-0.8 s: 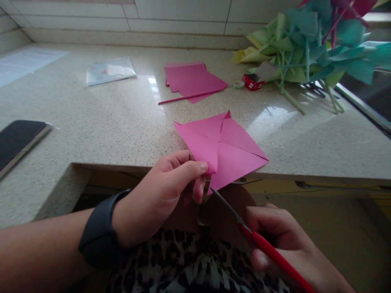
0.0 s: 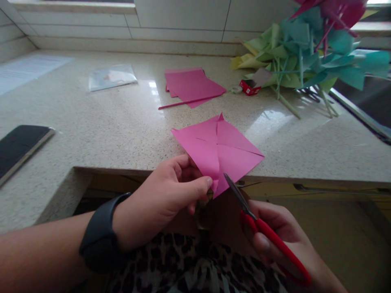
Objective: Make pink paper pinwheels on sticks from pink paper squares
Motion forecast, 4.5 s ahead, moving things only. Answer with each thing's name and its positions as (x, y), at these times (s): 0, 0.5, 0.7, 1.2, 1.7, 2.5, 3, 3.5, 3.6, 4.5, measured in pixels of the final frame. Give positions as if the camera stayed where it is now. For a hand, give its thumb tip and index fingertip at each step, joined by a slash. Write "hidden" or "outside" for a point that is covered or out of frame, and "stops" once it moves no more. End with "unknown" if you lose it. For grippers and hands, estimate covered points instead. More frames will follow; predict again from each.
pink paper square with diagonal cuts: (218, 148) (218, 148) (218, 149) (217, 145) (206, 142) (205, 142) (211, 146) (213, 147) (213, 147) (220, 148)
red-handled scissors: (255, 221) (256, 216) (257, 214) (264, 210) (264, 208) (261, 205) (261, 206) (258, 205) (257, 204) (253, 206)
left hand: (221, 182)/(218, 175) (221, 190)/(223, 180) (219, 189)/(221, 183) (203, 176)/(202, 171) (178, 141)/(173, 126) (211, 194)/(225, 173) (215, 192)/(222, 188) (218, 194)/(221, 193) (217, 193)/(221, 193) (215, 190)/(217, 195)
right hand: (250, 239)/(253, 240) (249, 229)/(253, 237) (250, 225)/(252, 235) (254, 219)/(257, 230) (254, 215)/(260, 227) (249, 214)/(250, 221) (247, 214)/(252, 224) (245, 213)/(250, 223) (244, 213)/(249, 222) (240, 212)/(250, 223)

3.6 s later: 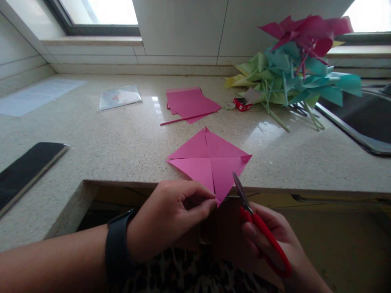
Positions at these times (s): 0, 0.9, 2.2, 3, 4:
pink paper square with diagonal cuts: (209, 160) (215, 161) (217, 162) (217, 164) (215, 165)
red-handled scissors: (252, 215) (248, 216) (254, 193) (256, 188) (253, 190)
left hand: (213, 204)/(217, 204) (212, 201)/(214, 206) (219, 202)/(216, 206) (215, 192)/(205, 209) (223, 205)/(215, 212)
right hand: (239, 223)/(246, 233) (235, 222)/(246, 234) (223, 209)/(232, 206) (223, 199)/(232, 199) (222, 199)/(230, 203)

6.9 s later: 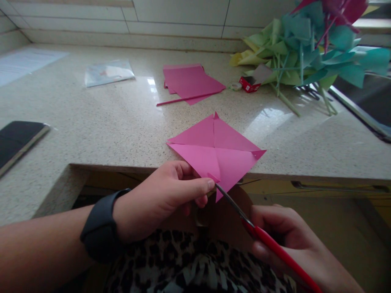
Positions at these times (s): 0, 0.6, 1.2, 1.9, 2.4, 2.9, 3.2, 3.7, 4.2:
pink paper square with diagonal cuts: (216, 151) (215, 149) (209, 145) (208, 143) (204, 143) (213, 149) stops
red-handled scissors: (256, 231) (252, 229) (240, 223) (235, 216) (235, 220) (246, 228) stops
left hand: (219, 182)/(210, 195) (219, 179)/(210, 194) (219, 170)/(208, 185) (217, 168)/(208, 184) (213, 166)/(206, 183) (211, 172)/(201, 194) (210, 174)/(200, 194) (211, 177)/(202, 193) (211, 177)/(203, 192)
right hand: (246, 241)/(258, 246) (242, 240)/(257, 249) (226, 235)/(238, 241) (221, 229)/(238, 238) (222, 233)/(242, 243) (241, 248)/(243, 245) (241, 246)/(245, 248) (241, 248)/(245, 248) (243, 248)/(248, 251)

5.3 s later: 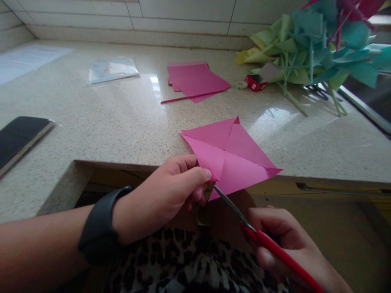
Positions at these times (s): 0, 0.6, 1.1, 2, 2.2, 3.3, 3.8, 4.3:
pink paper square with diagonal cuts: (225, 153) (226, 154) (224, 153) (210, 142) (200, 135) (200, 125) stops
red-handled scissors: (257, 234) (275, 225) (316, 229) (323, 137) (321, 128) (283, 110) stops
small red box of thumbtacks: (256, 82) (256, 82) (256, 82) (256, 82) (256, 82) (256, 82) (254, 81) (244, 80)
left hand: (216, 172)/(206, 192) (228, 186)/(226, 182) (224, 192)/(225, 184) (177, 143)/(175, 149) (165, 129)/(165, 134) (191, 157)/(199, 148) stops
right hand: (255, 252)/(263, 254) (265, 236)/(270, 244) (283, 228)/(286, 241) (298, 150)/(302, 152) (296, 140)/(302, 140) (267, 80)/(284, 74) (256, 78)/(269, 66) (251, 83)/(260, 69)

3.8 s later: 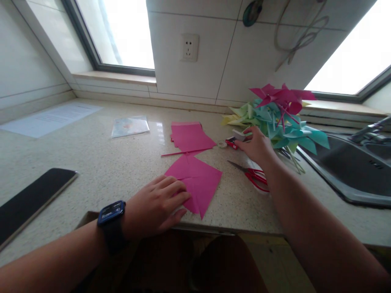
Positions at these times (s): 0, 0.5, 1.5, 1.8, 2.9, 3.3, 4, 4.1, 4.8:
small red box of thumbtacks: (233, 142) (225, 146) (216, 157) stops
right hand: (234, 141)/(242, 134) (230, 149)/(235, 139) (222, 162)/(225, 150) (222, 158)/(230, 148) (217, 157)/(218, 162) (217, 158)/(219, 161) (220, 149)/(220, 152) (220, 150)/(220, 153) (223, 145)/(220, 146)

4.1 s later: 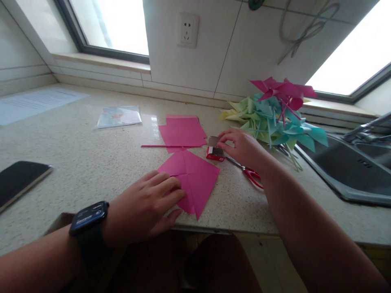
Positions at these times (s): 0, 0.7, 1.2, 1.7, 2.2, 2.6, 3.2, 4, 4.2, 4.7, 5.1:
small metal thumbtack: hidden (218, 138) (220, 136) (216, 145) (213, 162) (205, 169) (199, 173) (189, 190) (187, 188) (184, 185) (184, 185)
left hand: (179, 208)/(186, 199) (177, 209)/(185, 199) (178, 207)/(186, 200) (178, 207)/(185, 200) (177, 207)/(185, 199) (185, 222)/(187, 200) (188, 223)/(186, 205) (177, 191)/(181, 192) (178, 187)/(182, 185) stops
right hand: (218, 144)/(218, 147) (221, 139)/(219, 140) (222, 137)/(220, 140) (215, 143)/(215, 148) (211, 162)/(214, 161) (206, 174)/(206, 168) (203, 177)/(202, 177) (195, 193)/(191, 194) (191, 190)/(189, 191) (188, 186)/(185, 189) (188, 186)/(186, 188)

